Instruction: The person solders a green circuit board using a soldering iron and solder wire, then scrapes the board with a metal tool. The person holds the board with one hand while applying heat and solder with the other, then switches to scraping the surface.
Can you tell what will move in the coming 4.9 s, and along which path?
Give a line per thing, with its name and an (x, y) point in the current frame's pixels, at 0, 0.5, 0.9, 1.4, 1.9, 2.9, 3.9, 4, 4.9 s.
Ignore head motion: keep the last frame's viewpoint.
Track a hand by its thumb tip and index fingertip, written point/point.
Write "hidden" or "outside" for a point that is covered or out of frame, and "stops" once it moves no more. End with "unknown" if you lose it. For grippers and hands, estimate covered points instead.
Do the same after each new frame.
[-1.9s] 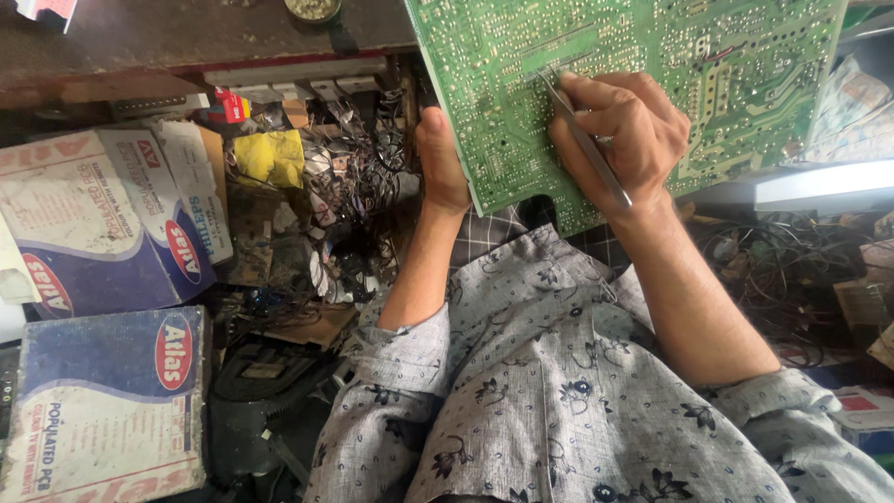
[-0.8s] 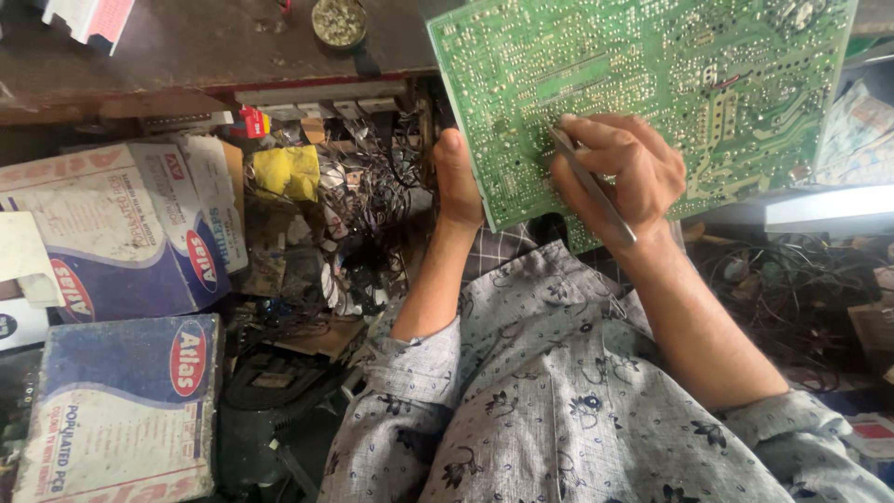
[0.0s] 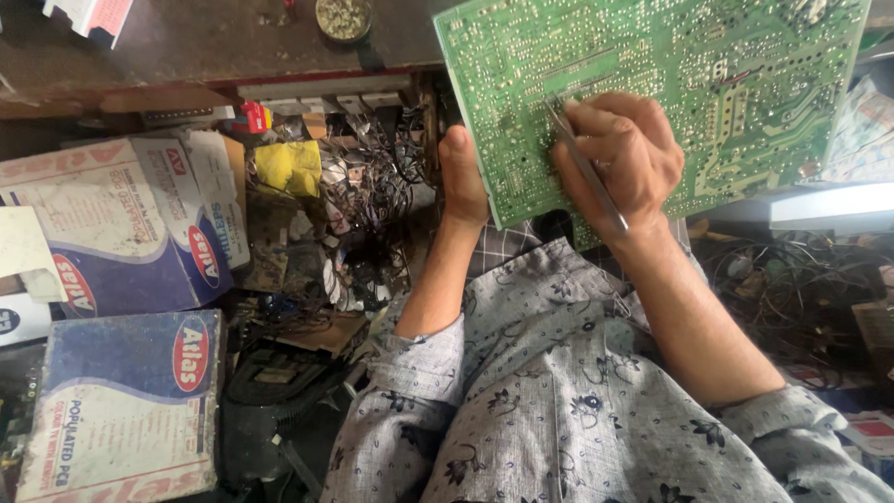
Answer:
metal tweezers: (587, 166) (594, 170) (594, 170) (596, 172) (593, 162) (606, 169) (613, 163) (613, 162) (619, 166)
left hand: (453, 125)/(515, 129) (452, 125)/(514, 122) (452, 126)/(515, 123) (454, 126)/(515, 124) (453, 126)/(514, 121) (453, 125)/(515, 122) (453, 127)/(512, 123) (454, 126)/(514, 128) (449, 132)/(509, 110)
right hand: (564, 115)/(579, 141) (570, 124)/(592, 145) (573, 123)/(595, 144) (573, 119)/(593, 141) (568, 121)/(591, 143) (580, 117)/(597, 134) (595, 111)/(609, 131) stops

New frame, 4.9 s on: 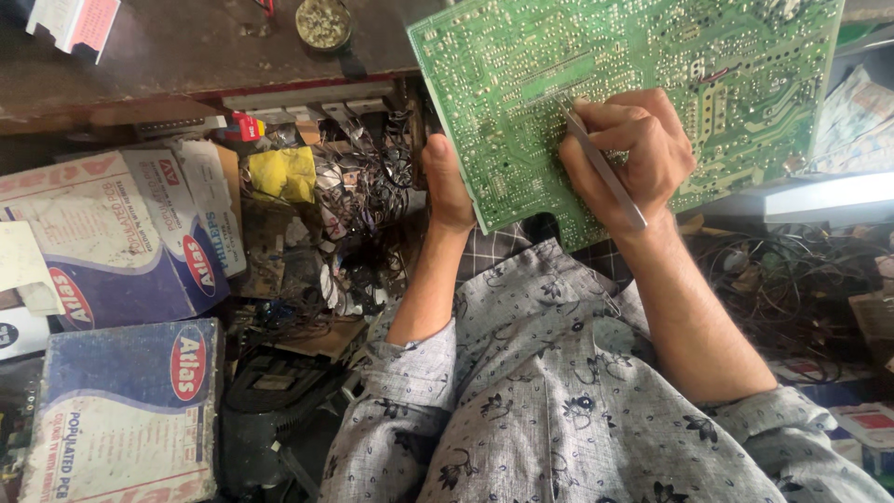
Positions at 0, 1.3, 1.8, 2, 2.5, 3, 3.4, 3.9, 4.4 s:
green circuit board: (631, 82) (631, 83) (631, 82) (630, 82) (631, 78) (629, 82) (630, 81) (627, 81) (607, 91)
metal tweezers: (603, 166) (600, 161) (601, 168) (605, 157) (618, 164) (618, 163) (631, 151) (620, 152) (833, 208)
left hand: (432, 137)/(493, 113) (435, 140)/(494, 123) (431, 137)/(493, 112) (432, 135)/(494, 118) (429, 136)/(488, 109) (429, 133)/(489, 109) (428, 137)/(487, 111) (426, 133)/(485, 105) (431, 139)/(440, 149)
right hand: (579, 113)/(594, 132) (578, 110)/(595, 134) (576, 115)/(594, 135) (584, 105)/(601, 128) (590, 106)/(606, 125) (602, 104)/(614, 123) (608, 104)/(625, 113) (605, 106)/(623, 126) (784, 188)/(813, 190)

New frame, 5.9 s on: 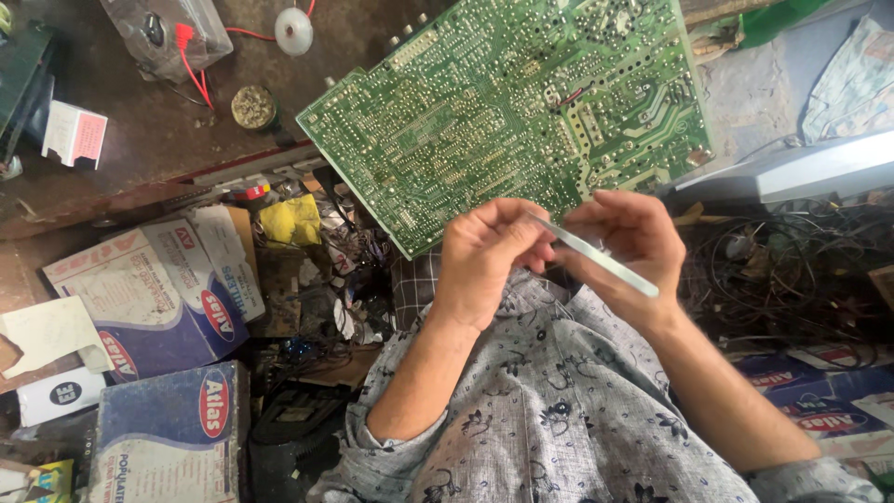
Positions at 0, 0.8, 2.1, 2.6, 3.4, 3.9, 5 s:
green circuit board: (511, 112) (511, 112) (502, 118) (493, 120) stops
metal tweezers: (592, 254) (602, 243) (716, 56) (706, 58) (698, 71) (718, 52) (730, 45)
left hand: (537, 222)/(543, 219) (539, 224)/(545, 225) (347, 207)/(386, 214) (343, 207)/(358, 185) (339, 207)/(341, 181) stops
right hand: (565, 254)/(591, 208) (578, 249)/(593, 231) (675, 53)/(709, 33) (672, 55)/(699, 40) (662, 61)/(690, 51) (671, 37)/(697, 34) (679, 37)/(721, 28)

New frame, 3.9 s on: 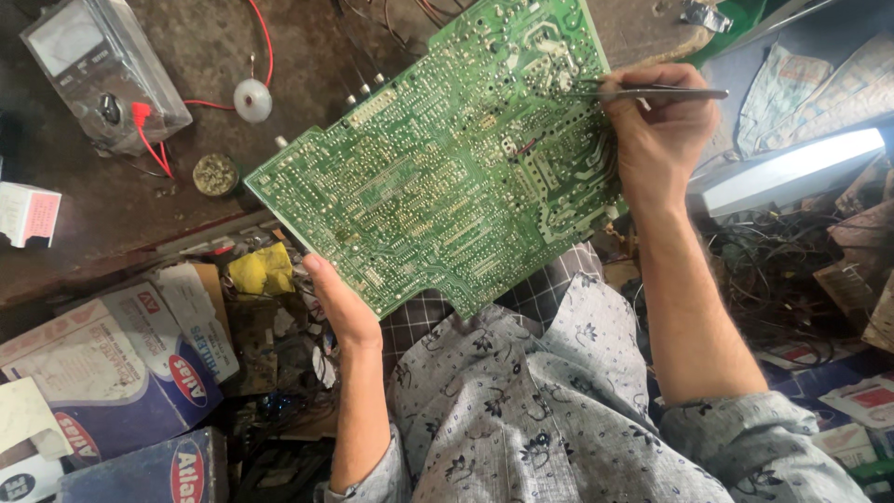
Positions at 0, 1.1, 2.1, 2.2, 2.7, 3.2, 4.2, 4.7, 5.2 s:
metal tweezers: (654, 92) (664, 86) (662, 85) (660, 78) stops
right hand: (610, 81)/(633, 78) (618, 81)/(653, 71) (615, 76)/(653, 67) (612, 74)/(649, 67) (610, 70)/(643, 61) (613, 71)/(655, 60) (615, 81)/(656, 71) (614, 78)/(656, 75) (620, 68)/(657, 64)

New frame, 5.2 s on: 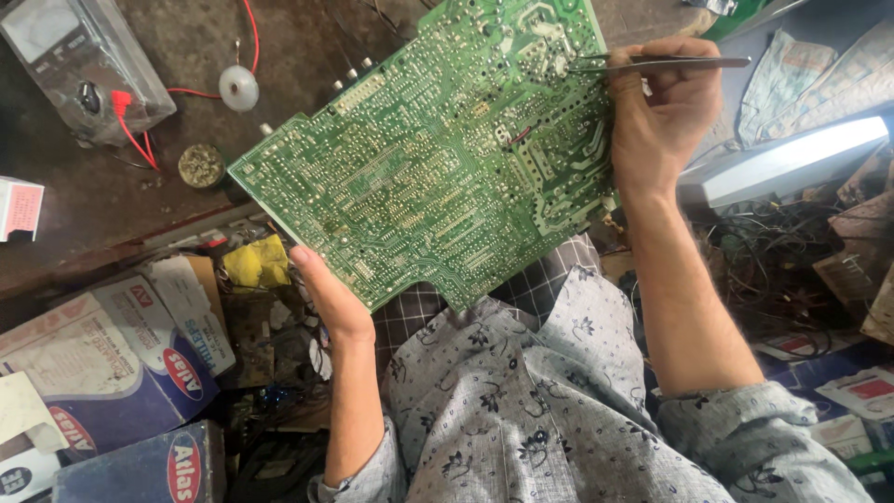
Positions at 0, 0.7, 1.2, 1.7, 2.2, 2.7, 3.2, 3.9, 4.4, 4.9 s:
green circuit board: (439, 148) (490, 151) (477, 140) (476, 141) (476, 140) (480, 134) (486, 143) (497, 142) (495, 149) (493, 149)
metal tweezers: (662, 63) (709, 216) (513, 243) (459, 254) (454, 246) (447, 246) (490, 244) (495, 263) stops
left hand: (294, 255)/(297, 221) (361, 276)/(392, 257) (364, 265)/(385, 214) (369, 262)/(389, 217) (370, 261)/(388, 217) (372, 264)/(393, 222) (405, 318)/(362, 214) (424, 302)/(307, 219) stops
right hand: (620, 54)/(658, 49) (667, 214)/(704, 197) (479, 230)/(502, 224) (429, 228)/(447, 235) (430, 219)/(447, 232) (423, 218)/(440, 232) (447, 219)/(473, 222) (443, 236)/(481, 242) (449, 239)/(490, 243) (445, 242)/(485, 247)

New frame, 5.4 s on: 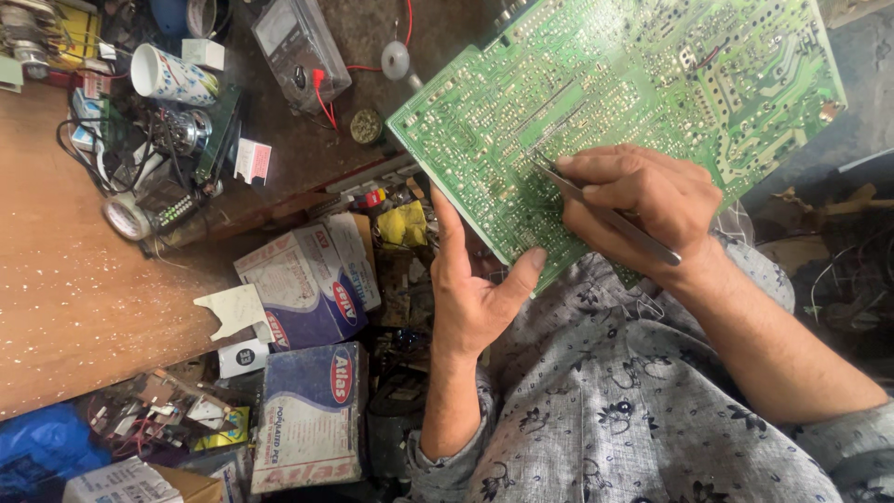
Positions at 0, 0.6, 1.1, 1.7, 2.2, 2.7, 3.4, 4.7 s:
metal tweezers: (606, 212) (618, 214) (623, 209) (631, 196) (632, 201) (628, 206) (617, 206) (619, 195)
right hand: (560, 186)/(601, 193) (567, 180)/(607, 189) (571, 176)/(611, 184) (582, 174)/(620, 178) (582, 176)/(619, 183) (579, 177)/(613, 187) (572, 179)/(610, 188) (574, 171)/(614, 180)

